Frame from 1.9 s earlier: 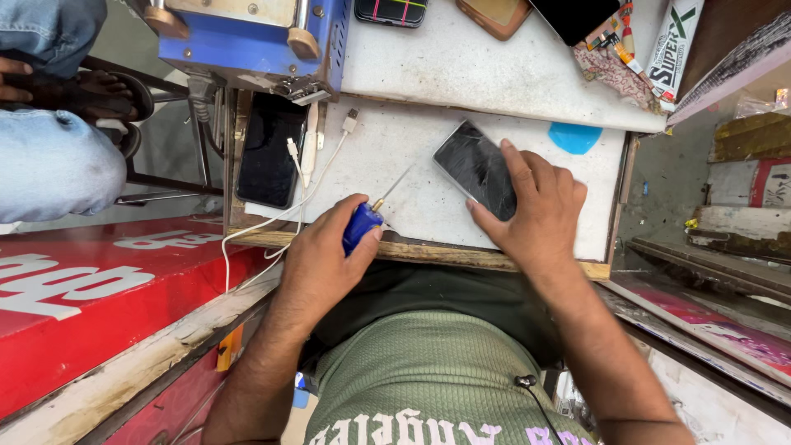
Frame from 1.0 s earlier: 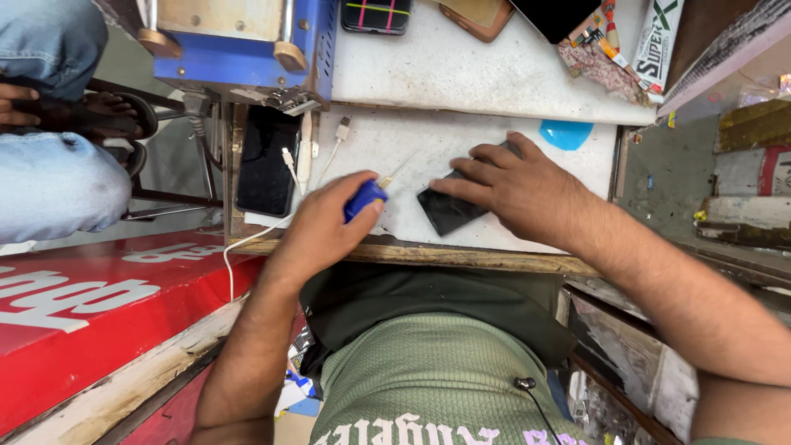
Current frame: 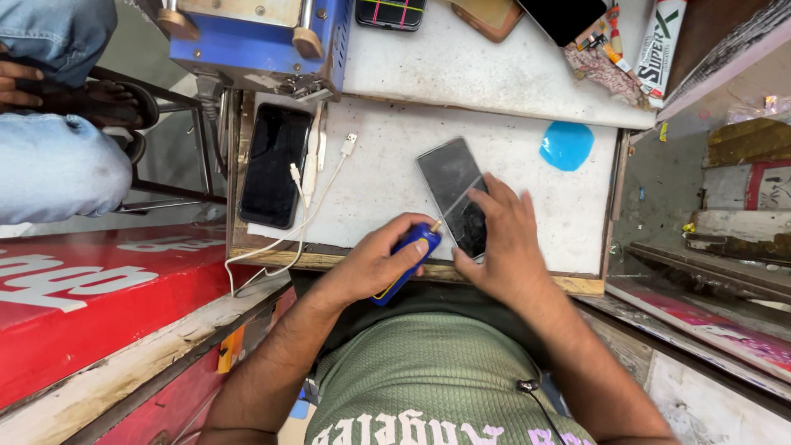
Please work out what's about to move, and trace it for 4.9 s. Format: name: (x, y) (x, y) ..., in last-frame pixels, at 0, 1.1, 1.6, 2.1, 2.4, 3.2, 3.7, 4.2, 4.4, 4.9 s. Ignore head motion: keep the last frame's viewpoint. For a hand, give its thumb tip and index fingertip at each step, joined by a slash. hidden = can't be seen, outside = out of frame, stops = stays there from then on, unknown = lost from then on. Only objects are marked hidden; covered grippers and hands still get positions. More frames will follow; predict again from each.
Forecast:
blue rotary glue-remover tool with thin metal rod: (423, 239) (403, 253) (404, 250) (405, 250) (405, 249) (403, 245) (402, 246) (400, 245) (402, 244) (407, 242)
left hand: (426, 246)/(436, 228) (403, 273)/(403, 232) (403, 270)/(403, 229) (404, 270)/(405, 229) (405, 268)/(404, 226) (403, 264)/(402, 224) (400, 266)/(402, 224) (401, 262)/(400, 222) (403, 261)/(401, 221) (407, 263)/(406, 220)
right hand: (455, 252)/(471, 189) (473, 246)/(453, 218) (473, 246)/(455, 215) (477, 247)/(459, 205) stops

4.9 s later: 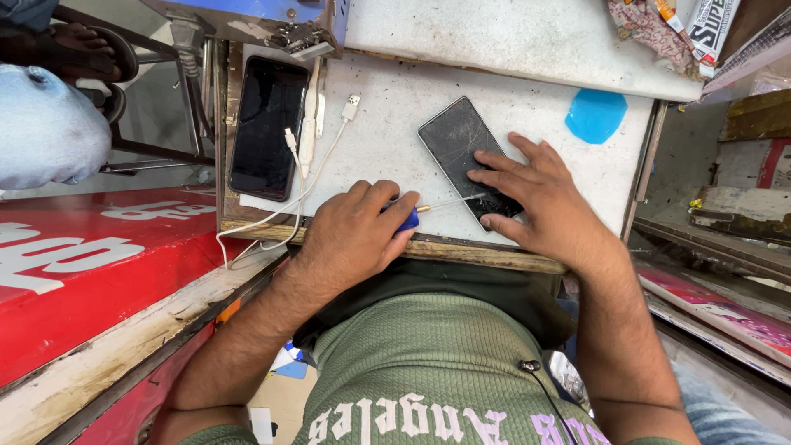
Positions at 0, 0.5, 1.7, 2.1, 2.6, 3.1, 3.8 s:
blue rotary glue-remover tool with thin metal rod: (410, 219) (412, 272) (409, 218) (406, 216) (405, 212) stops
left hand: (410, 241)/(411, 195) (415, 293)/(426, 246) (406, 238)/(410, 198) (405, 234)/(407, 192) (403, 231)/(402, 190) (403, 237)/(403, 195) (400, 231)/(399, 188)
right hand: (484, 226)/(473, 177) (475, 266)/(487, 255) (471, 221)/(466, 171) stops

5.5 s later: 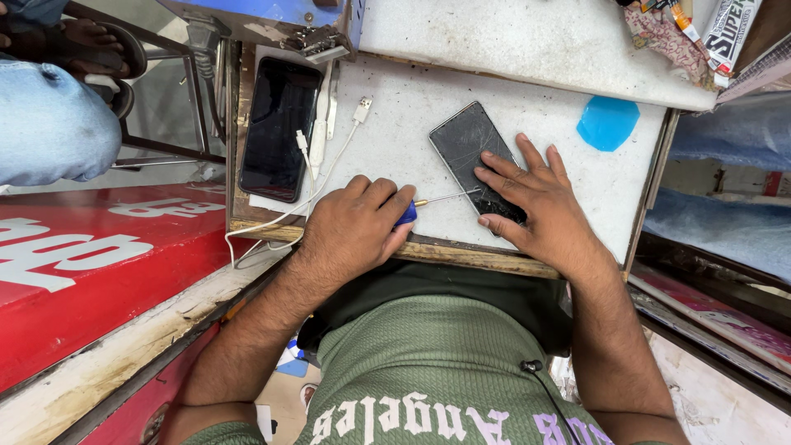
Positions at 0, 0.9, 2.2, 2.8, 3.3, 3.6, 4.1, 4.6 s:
blue rotary glue-remover tool with thin metal rod: (408, 213) (405, 212) (405, 210) (405, 210) (405, 210) (406, 209) (420, 210) (417, 243)
left hand: (408, 231)/(407, 189) (405, 229)/(404, 187) (405, 227)/(404, 185) (405, 229)/(403, 187) (406, 227)/(405, 185) (406, 228)/(405, 186) (422, 229)/(423, 188) (419, 260)/(429, 215)
right hand: (479, 227)/(477, 174) (478, 228)/(476, 175) (479, 229)/(477, 175) (479, 231)/(476, 177) (481, 229)/(478, 176) (480, 231)/(478, 176) (483, 227)/(479, 175) (489, 234)/(486, 208)

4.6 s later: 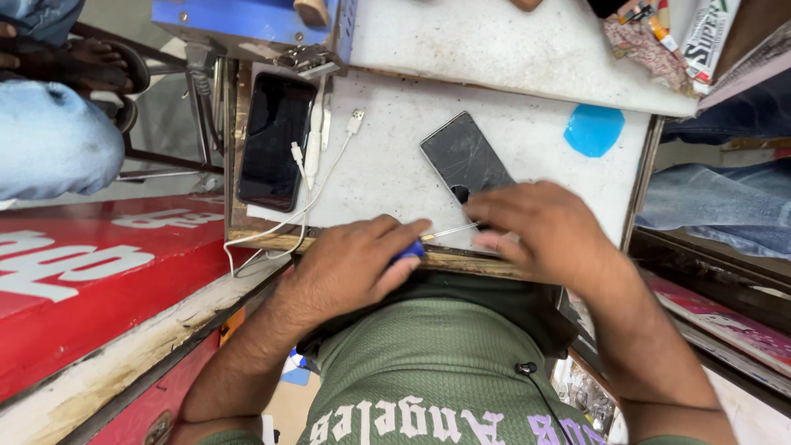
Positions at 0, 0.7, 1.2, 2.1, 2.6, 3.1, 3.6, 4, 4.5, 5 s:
blue rotary glue-remover tool with thin metal rod: (412, 250) (444, 312) (402, 217) (402, 214) (404, 212) stops
left hand: (414, 266)/(423, 222) (437, 332)/(454, 294) (404, 238)/(408, 195) (403, 232)/(406, 191) (401, 232)/(406, 190) (402, 226)/(406, 185) stops
right hand: (482, 239)/(479, 214) (540, 325)/(561, 316) (663, 188)/(688, 154) (473, 224)/(471, 176) (473, 223)/(471, 175) (476, 224)/(473, 175) (478, 224)/(474, 175) (476, 225)/(474, 175) (466, 212)/(460, 165) (465, 214)/(460, 166)

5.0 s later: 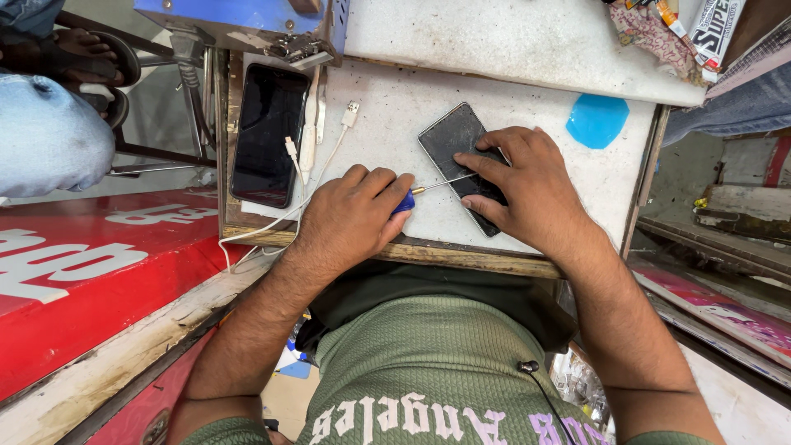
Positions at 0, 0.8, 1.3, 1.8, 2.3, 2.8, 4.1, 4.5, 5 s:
blue rotary glue-remover tool with thin metal rod: (405, 201) (407, 205) (390, 218) (409, 271) (453, 329) (456, 326) (390, 213) (407, 205) (439, 219)
left hand: (406, 220)/(407, 177) (409, 222)/(410, 182) (394, 235)/(398, 195) (411, 290)/(421, 248) (445, 359)/(467, 313) (454, 353)/(467, 311) (391, 235)/(401, 185) (409, 223)/(417, 179) (433, 239)/(446, 194)
right hand: (464, 208)/(460, 159) (466, 208)/(460, 159) (469, 210)/(463, 160) (459, 277)/(464, 244) (524, 342)/(545, 327) (506, 339)/(518, 319) (753, 239)/(766, 216) outside (505, 269)/(497, 235)

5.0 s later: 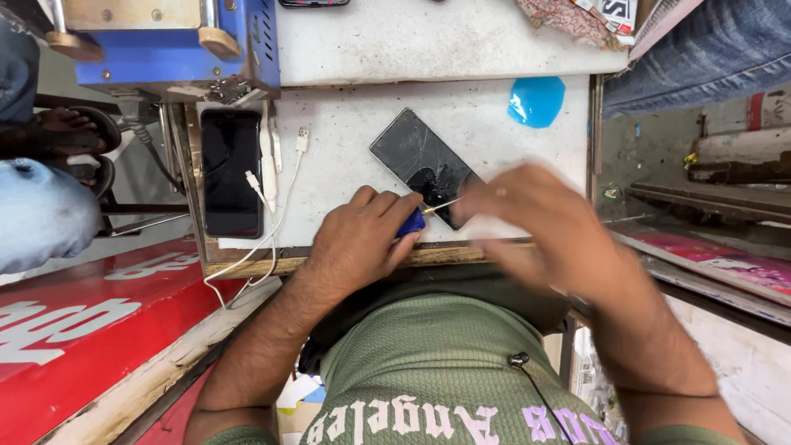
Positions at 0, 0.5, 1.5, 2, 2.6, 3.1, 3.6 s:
blue rotary glue-remover tool with thin metal rod: (414, 221) (423, 223) (421, 217) (419, 216) (417, 214) (413, 211) (401, 194)
left hand: (413, 242)/(416, 196) (425, 235)/(422, 201) (423, 234)/(417, 199) (420, 233)/(412, 197) (419, 230)/(412, 196) (417, 225)/(407, 192) (393, 199)/(406, 169)
right hand: (478, 258)/(462, 226) (481, 212)/(453, 171) (481, 211)/(458, 168) (481, 211)/(460, 168) (481, 211)/(458, 152) (482, 208)/(459, 149) (489, 203)/(469, 148)

